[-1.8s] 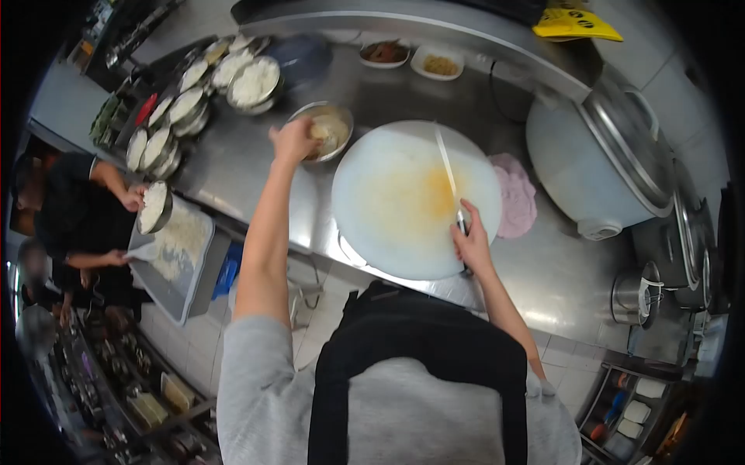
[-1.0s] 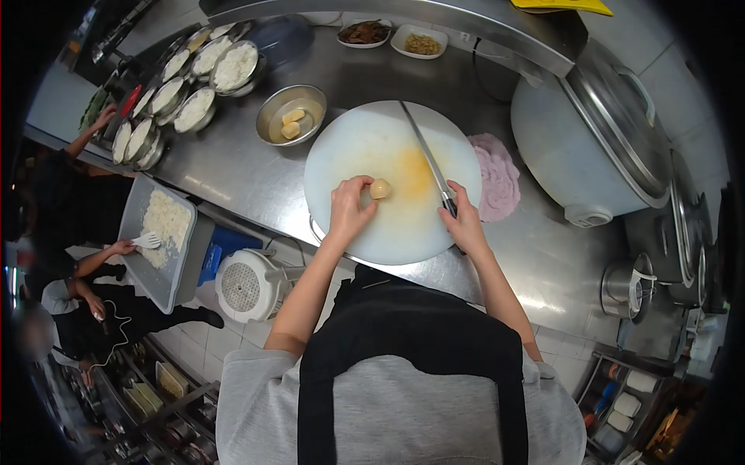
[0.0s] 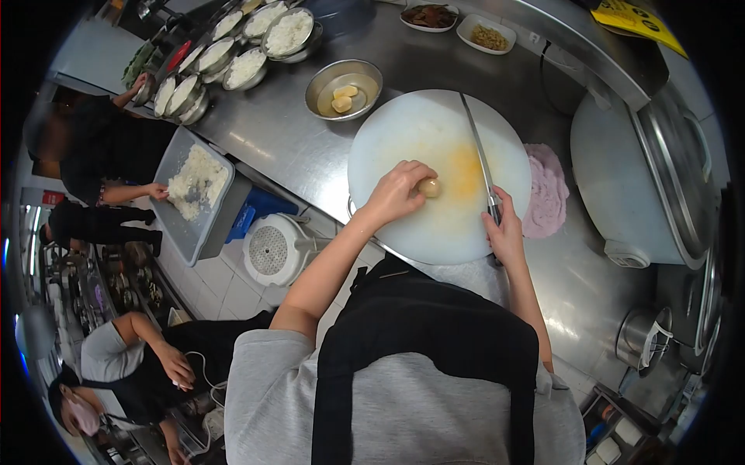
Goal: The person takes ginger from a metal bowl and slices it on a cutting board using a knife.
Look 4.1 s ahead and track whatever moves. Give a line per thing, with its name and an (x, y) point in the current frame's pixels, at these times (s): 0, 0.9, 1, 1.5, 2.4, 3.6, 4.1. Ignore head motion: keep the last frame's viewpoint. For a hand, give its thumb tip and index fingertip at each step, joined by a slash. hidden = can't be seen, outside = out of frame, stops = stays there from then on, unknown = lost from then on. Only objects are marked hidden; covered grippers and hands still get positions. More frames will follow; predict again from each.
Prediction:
large kitchen knife with black handle: (483, 162) (484, 162) (484, 162) (485, 161) (486, 162) (438, 199) (426, 213)
peeled ginger chunk: (430, 187) (400, 191) (402, 192) (405, 196) (391, 186) (400, 198) (407, 206)
left hand: (415, 195)/(432, 174) (398, 202)/(395, 180) (402, 202)/(397, 180) (406, 212)/(402, 185) (394, 196)/(391, 177) (404, 212)/(396, 189) (405, 221)/(406, 200)
right hand: (486, 215)/(496, 188) (483, 216)/(494, 190) (483, 215)/(494, 189) (484, 214)/(494, 189) (485, 214)/(495, 189) (457, 266)/(457, 226) (447, 284)/(446, 241)

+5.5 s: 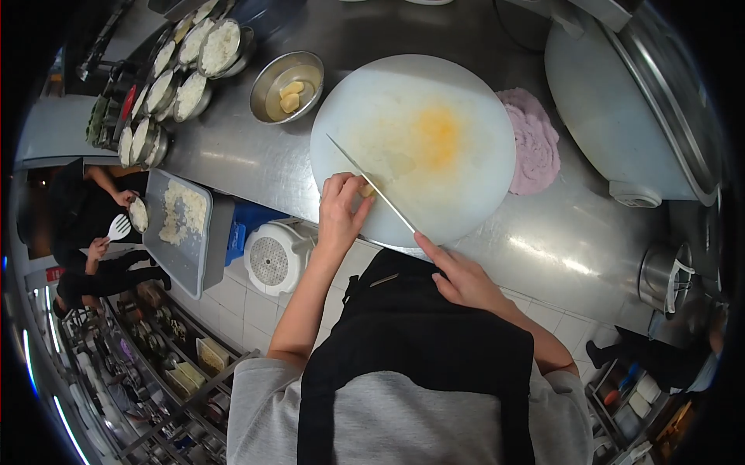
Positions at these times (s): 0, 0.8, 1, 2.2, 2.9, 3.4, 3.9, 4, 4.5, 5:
large kitchen knife with black handle: (392, 207) (392, 205) (387, 196) (385, 201) (384, 201) (380, 192) (388, 196) (387, 200) (396, 195) (390, 201)
peeled ginger chunk: (368, 188) (369, 186) (369, 184) (365, 188) (365, 187) (365, 187) (366, 186) (364, 187) (354, 187) (352, 190)
left hand: (369, 199)/(364, 182) (370, 198)/(363, 182) (370, 196)/(363, 181) (369, 198)/(363, 183) (369, 197)/(361, 183) (369, 196)/(364, 181) (370, 196)/(364, 180) (367, 196)/(362, 180) (361, 194)/(346, 179) (361, 207)/(351, 176)
right hand: (436, 275)/(421, 233) (439, 277)/(418, 235) (432, 265)/(414, 220) (432, 274)/(414, 231) (431, 273)/(414, 230) (429, 260)/(410, 215) (435, 261)/(417, 219) (437, 271)/(417, 225) (438, 266)/(426, 217) (434, 270)/(419, 223)

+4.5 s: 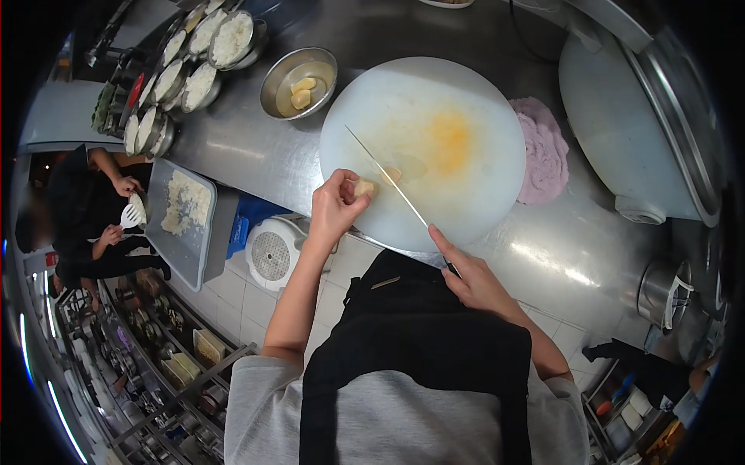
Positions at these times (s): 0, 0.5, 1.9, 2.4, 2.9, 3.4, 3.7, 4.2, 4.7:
large kitchen knife with black handle: (406, 199) (400, 205) (401, 213) (396, 212) (398, 194) (425, 170) (430, 179) (407, 203) (402, 217)
left hand: (370, 195)/(355, 180) (369, 208)/(361, 177) (374, 201)/(367, 182) (373, 201)/(365, 183) (351, 180)/(352, 161) (330, 156)/(328, 149) (358, 188)/(357, 164) (373, 200)/(367, 185) (381, 201)/(372, 184)
right hand: (444, 272)/(436, 223) (440, 276)/(428, 229) (441, 284)/(428, 236) (438, 281)/(422, 235) (441, 265)/(422, 223) (457, 250)/(450, 206) (456, 262)/(455, 219) (449, 272)/(437, 228) (447, 285)/(430, 246)

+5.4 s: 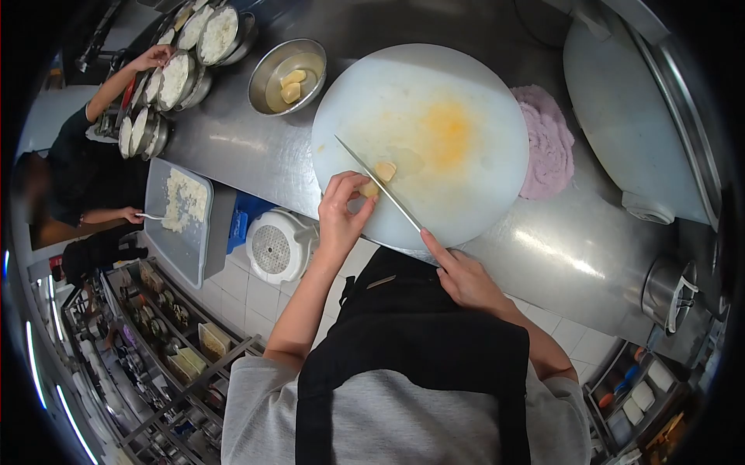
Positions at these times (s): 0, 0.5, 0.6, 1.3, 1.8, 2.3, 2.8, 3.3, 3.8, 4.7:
left hand: (373, 196)/(366, 179) (371, 183)/(373, 169) (361, 181)/(363, 167) (369, 197)/(364, 183) (370, 198)/(366, 183) (369, 198)/(364, 183) (371, 197)/(365, 183) (369, 197)/(364, 181) (371, 197)/(364, 184) (375, 194)/(361, 172)

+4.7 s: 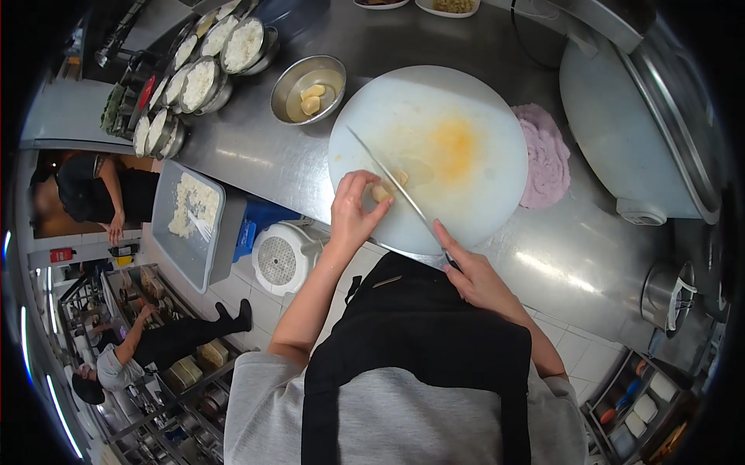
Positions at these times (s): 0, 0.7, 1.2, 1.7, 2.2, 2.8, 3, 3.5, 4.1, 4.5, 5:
large kitchen knife with black handle: (410, 200) (433, 194) (429, 200) (429, 195) (424, 195) (430, 197) (437, 194) (418, 202) (419, 209) (456, 186) (462, 190)
peeled ginger chunk: (381, 192) (392, 181) (392, 185) (386, 193) (382, 191) (384, 188) (384, 187) (385, 185) (378, 190) stops
left hand: (387, 200)/(376, 179) (402, 189)/(388, 166) (401, 192)/(390, 172) (400, 194)/(387, 171) (403, 192)/(392, 179) (405, 189)/(399, 179) (408, 187)/(403, 172) (396, 193)/(383, 170) (389, 197)/(377, 180) (402, 180)/(403, 167) (397, 166)/(395, 158)
right hand: (447, 269)/(438, 220) (469, 272)/(461, 221) (469, 269)/(457, 220) (469, 267)/(458, 219) (464, 269)/(454, 219) (466, 271)/(458, 221) (468, 268)/(463, 218) (455, 270)/(445, 224) (451, 277)/(444, 230) (477, 273)/(479, 222) (479, 276)/(484, 227)

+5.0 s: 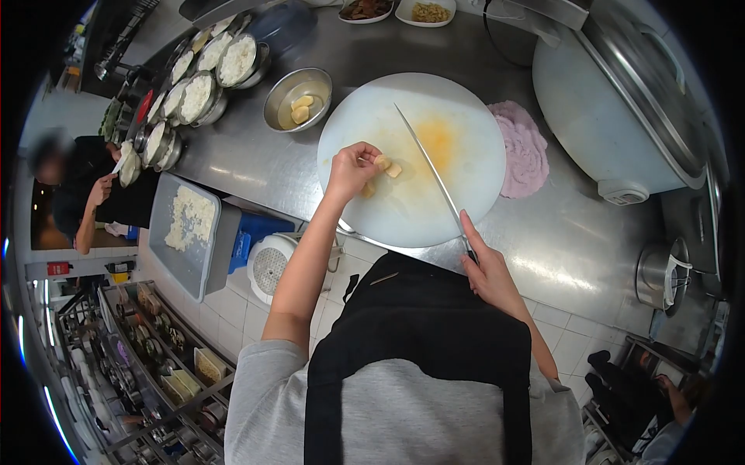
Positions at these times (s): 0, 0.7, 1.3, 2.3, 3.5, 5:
large kitchen knife with black handle: (440, 180) (440, 178) (427, 198) (445, 191) (442, 197) (433, 190)
thin ginger slices: (387, 165) (391, 170) (392, 167) (408, 169) (407, 175) (405, 175)
left hand: (380, 165)/(379, 158) (385, 173)/(380, 164) (392, 174)/(387, 160) (411, 180)/(407, 165) (410, 172)/(412, 165) (409, 172)/(410, 167)
right hand: (463, 261)/(464, 213) (464, 253)/(465, 206) (455, 264)/(450, 218) (482, 259)/(473, 214) (473, 263)/(465, 221) (464, 254)/(457, 211)

